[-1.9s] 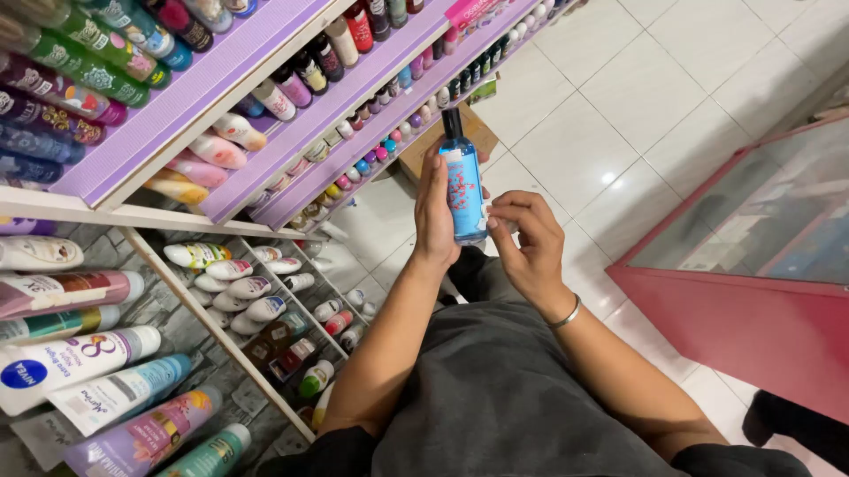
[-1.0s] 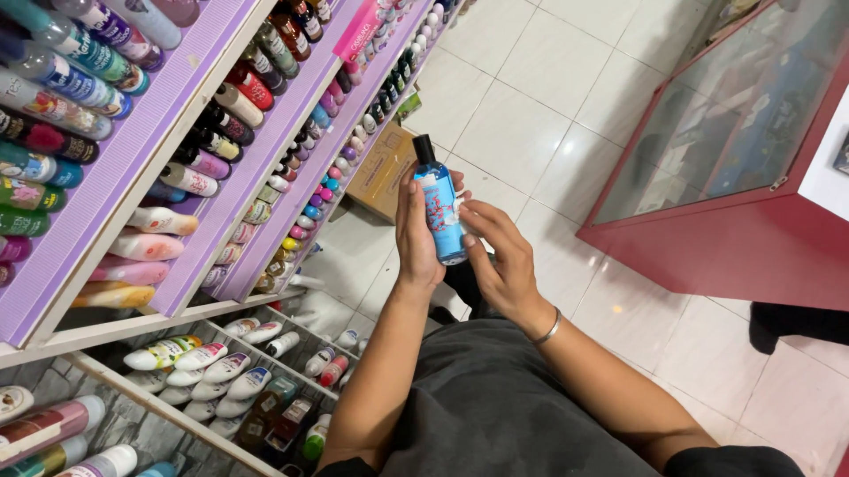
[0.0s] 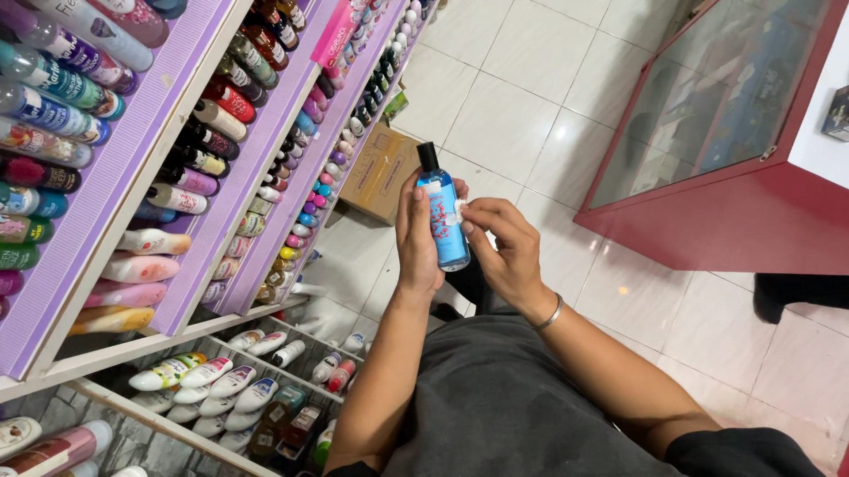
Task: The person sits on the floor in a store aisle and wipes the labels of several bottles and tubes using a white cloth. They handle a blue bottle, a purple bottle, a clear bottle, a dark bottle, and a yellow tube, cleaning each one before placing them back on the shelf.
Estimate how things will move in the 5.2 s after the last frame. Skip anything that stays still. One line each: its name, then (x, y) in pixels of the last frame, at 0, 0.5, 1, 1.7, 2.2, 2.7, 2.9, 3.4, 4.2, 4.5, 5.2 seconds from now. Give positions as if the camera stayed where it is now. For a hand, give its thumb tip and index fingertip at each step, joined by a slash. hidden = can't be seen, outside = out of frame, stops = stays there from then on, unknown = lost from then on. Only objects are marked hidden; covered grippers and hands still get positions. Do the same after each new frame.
blue bottle with black cap: (442, 215) (437, 214) (395, 211) (295, 235) (246, 218) (206, 233) (202, 229) (203, 231) hidden hidden hidden
small white cloth: (463, 209) (449, 198) (432, 219) (381, 228) (286, 209) (241, 223) (227, 223) hidden hidden hidden hidden
left hand: (415, 188)/(428, 165) (411, 192)/(418, 165) (364, 196)/(366, 166) (310, 226)/(266, 207) (269, 215)/(223, 205) (218, 239)/(179, 232) (183, 261)/(178, 244) (229, 251)/(204, 236) (210, 239)/(186, 236) (210, 240)/(190, 236) (217, 231)/(196, 227)
right hand: (464, 222)/(459, 210) (455, 207)/(448, 195) (439, 224)/(428, 216) (375, 215)/(370, 220) (285, 232)/(257, 212) (239, 240)/(222, 223) (225, 243)/(210, 222) (216, 244)/(207, 222) (213, 221)/(232, 215) (219, 220)/(239, 218) (215, 220)/(232, 219)

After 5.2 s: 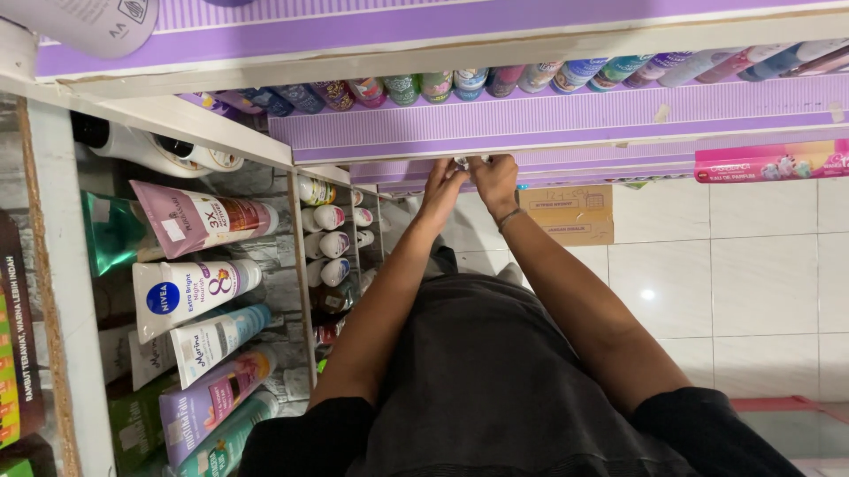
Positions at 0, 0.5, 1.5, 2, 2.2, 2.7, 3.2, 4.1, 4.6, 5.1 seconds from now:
purple bottle with black cap: hidden hidden hidden hidden hidden (549, 193) (623, 257) (703, 281) (657, 265) (593, 254)
small white cloth: hidden (522, 165) (522, 157) (532, 189) (537, 203) (549, 239) (655, 265) (689, 291) (656, 272) (602, 261)
left hand: (471, 173)/(457, 145) (469, 179)/(469, 158) (493, 173)/(498, 145) (491, 175)/(495, 149) (491, 176)/(495, 146) (532, 208)/(543, 169) (626, 276)/(615, 242) (687, 260)/(691, 274) (647, 251)/(651, 257) (585, 241)/(592, 244)
right hand: (474, 159)/(478, 167) (508, 159)/(515, 158) (505, 151)/(523, 149) (499, 155)/(521, 154) (502, 156)/(520, 155) (525, 207)/(544, 176) (660, 262)/(671, 247) (684, 293)/(695, 281) (651, 272)/(656, 264) (601, 260)/(604, 252)

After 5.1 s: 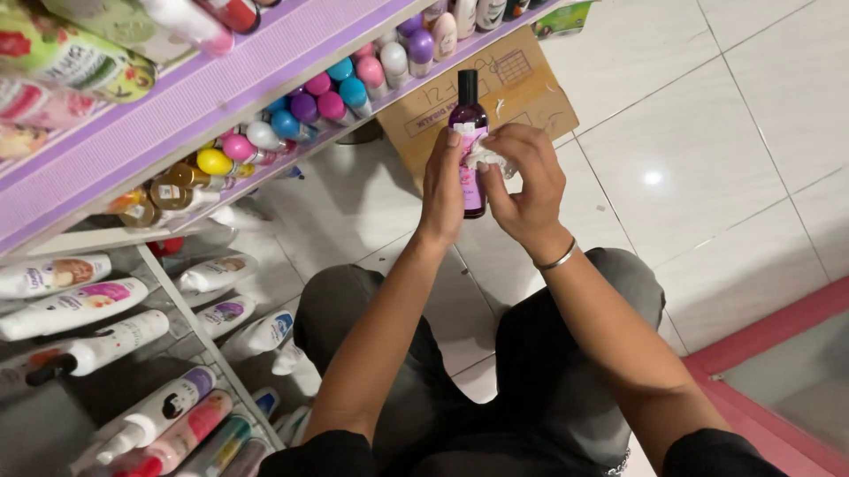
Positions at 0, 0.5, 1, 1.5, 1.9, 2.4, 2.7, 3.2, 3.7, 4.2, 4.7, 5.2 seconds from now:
purple bottle with black cap: (468, 152) (422, 160) (437, 163) (447, 170) (460, 172) (462, 179) (474, 183) (479, 183) (469, 183) (482, 185) (489, 183) (478, 174)
small white cloth: (488, 158) (434, 170) (444, 164) (463, 153) (482, 132) (476, 138) (502, 132) (502, 135) (496, 137) (511, 140) (527, 157) (502, 158)
left hand: (456, 138)/(480, 136) (407, 144)/(423, 147) (426, 157)/(438, 148) (436, 158)/(454, 151) (449, 161)/(466, 158) (452, 164)/(469, 164) (467, 169)/(482, 164) (470, 169)/(489, 166) (457, 162)/(479, 153) (486, 168)/(487, 165) (489, 160)/(490, 150) (473, 148)/(482, 151)
right hand: (485, 156)/(484, 140) (434, 170)/(427, 161) (447, 166)/(441, 158) (456, 148)/(453, 138) (478, 129)/(476, 118) (473, 138)/(474, 129) (493, 132)/(490, 121) (509, 125)/(495, 122) (489, 135)/(489, 124) (506, 141)/(506, 130) (511, 156)/(508, 148) (501, 158)/(493, 147)

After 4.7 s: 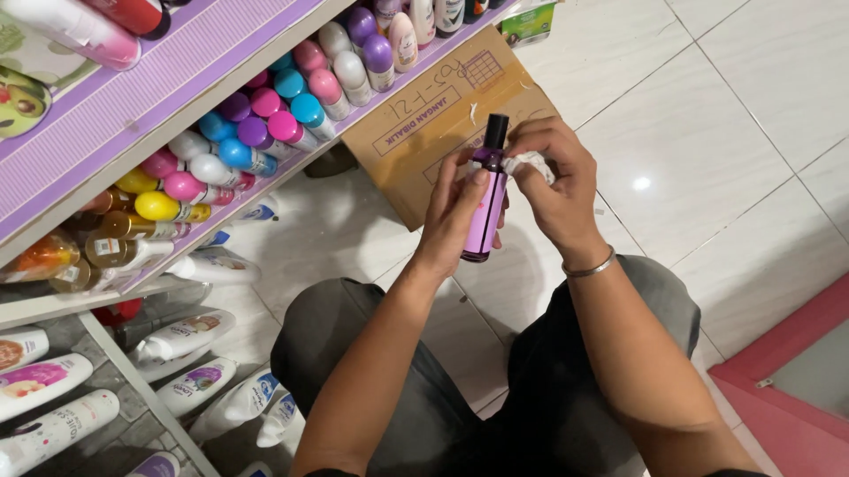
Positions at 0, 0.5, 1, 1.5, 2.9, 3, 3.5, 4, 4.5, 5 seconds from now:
purple bottle with black cap: (484, 199) (470, 189) (469, 191) (467, 190) (497, 187) (501, 189) (510, 198) (513, 199) (507, 197) (501, 192)
small white cloth: (531, 164) (499, 167) (490, 174) (488, 173) (531, 164) (537, 157) (544, 175) (552, 167) (542, 179) (533, 183)
left hand: (482, 170)/(484, 158) (461, 157)/(475, 159) (449, 151)/(477, 166) (441, 150)/(469, 169) (489, 145)/(502, 175) (495, 146)/(507, 175) (507, 160)/(514, 184) (514, 157)/(523, 182) (503, 151)/(513, 171) (493, 150)/(511, 157)
right hand: (510, 163)/(506, 153) (497, 167)/(486, 153) (493, 173)/(476, 165) (492, 172)/(473, 155) (530, 164)/(517, 151) (540, 164)/(528, 145) (543, 176)/(531, 160) (552, 172)/(543, 156) (540, 181)/(537, 162) (533, 189)/(527, 166)

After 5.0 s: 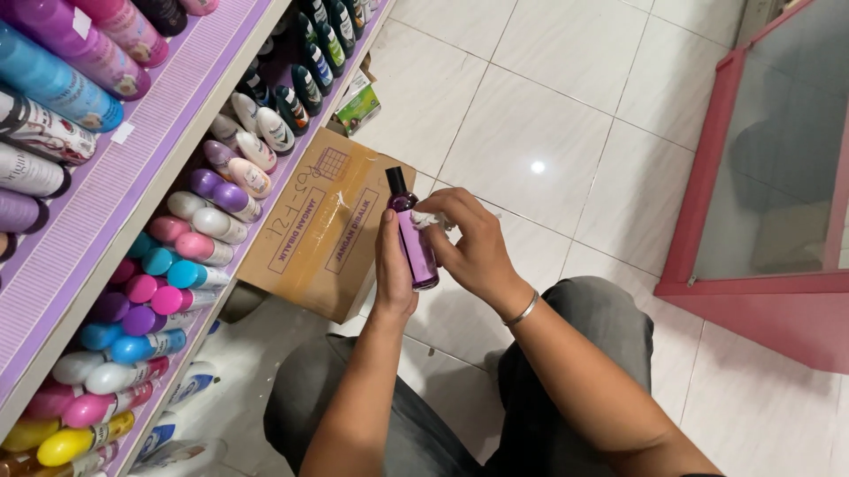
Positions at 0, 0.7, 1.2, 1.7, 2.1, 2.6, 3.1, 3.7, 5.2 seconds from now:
small white cloth: (430, 220) (419, 230) (418, 229) (421, 233) (431, 222) (428, 227) (422, 227) (428, 220) (418, 258)
left hand: (386, 208)/(409, 204) (369, 201)/(393, 196) (372, 201)/(398, 202) (375, 204)/(399, 202) (389, 208)/(412, 213) (384, 205)/(407, 209) (382, 200)/(404, 204) (394, 204)/(414, 216) (380, 213)/(404, 212)
right hand: (434, 224)/(416, 210) (433, 234)/(410, 219) (433, 233)/(411, 217) (434, 238)/(414, 228) (440, 227)/(421, 210) (420, 226)/(414, 218) (418, 231)/(414, 229) (425, 222)/(421, 218) (427, 262)/(416, 256)

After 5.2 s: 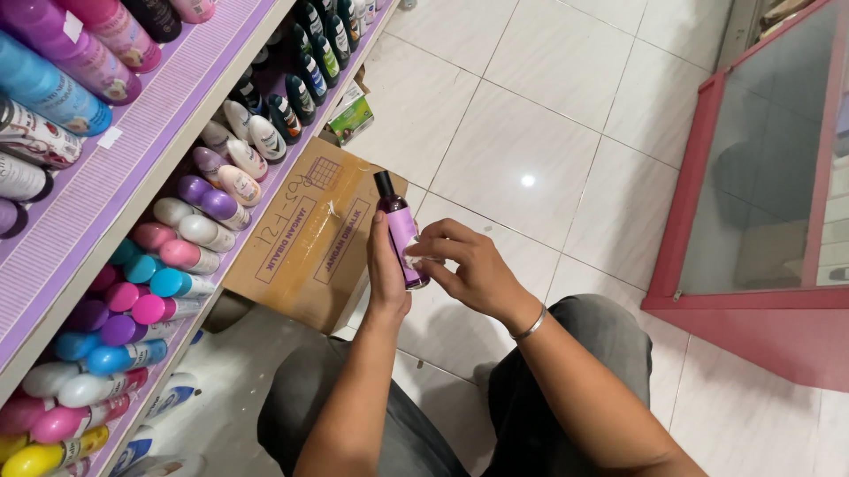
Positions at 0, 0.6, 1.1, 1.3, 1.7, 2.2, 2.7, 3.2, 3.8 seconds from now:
purple bottle with black cap: (402, 237) (409, 236) (405, 239) (418, 243) (416, 237) (423, 253) (400, 192) hidden hidden
small white cloth: (413, 257) (420, 245) (416, 250) (428, 227) (422, 228) (440, 224) (422, 219) hidden hidden
left hand: (375, 210)/(399, 210) (382, 203)/(405, 205) (375, 207)/(397, 206) (390, 210)/(408, 209) (388, 207)/(405, 209) (397, 222)/(420, 220) (348, 164)/(390, 142) unknown
right hand: (421, 261)/(410, 254) (425, 248)/(417, 240) (422, 253)/(412, 247) (430, 231)/(422, 219) (427, 233)/(417, 221) (441, 216)/(422, 205) (422, 235)/(401, 218) unknown

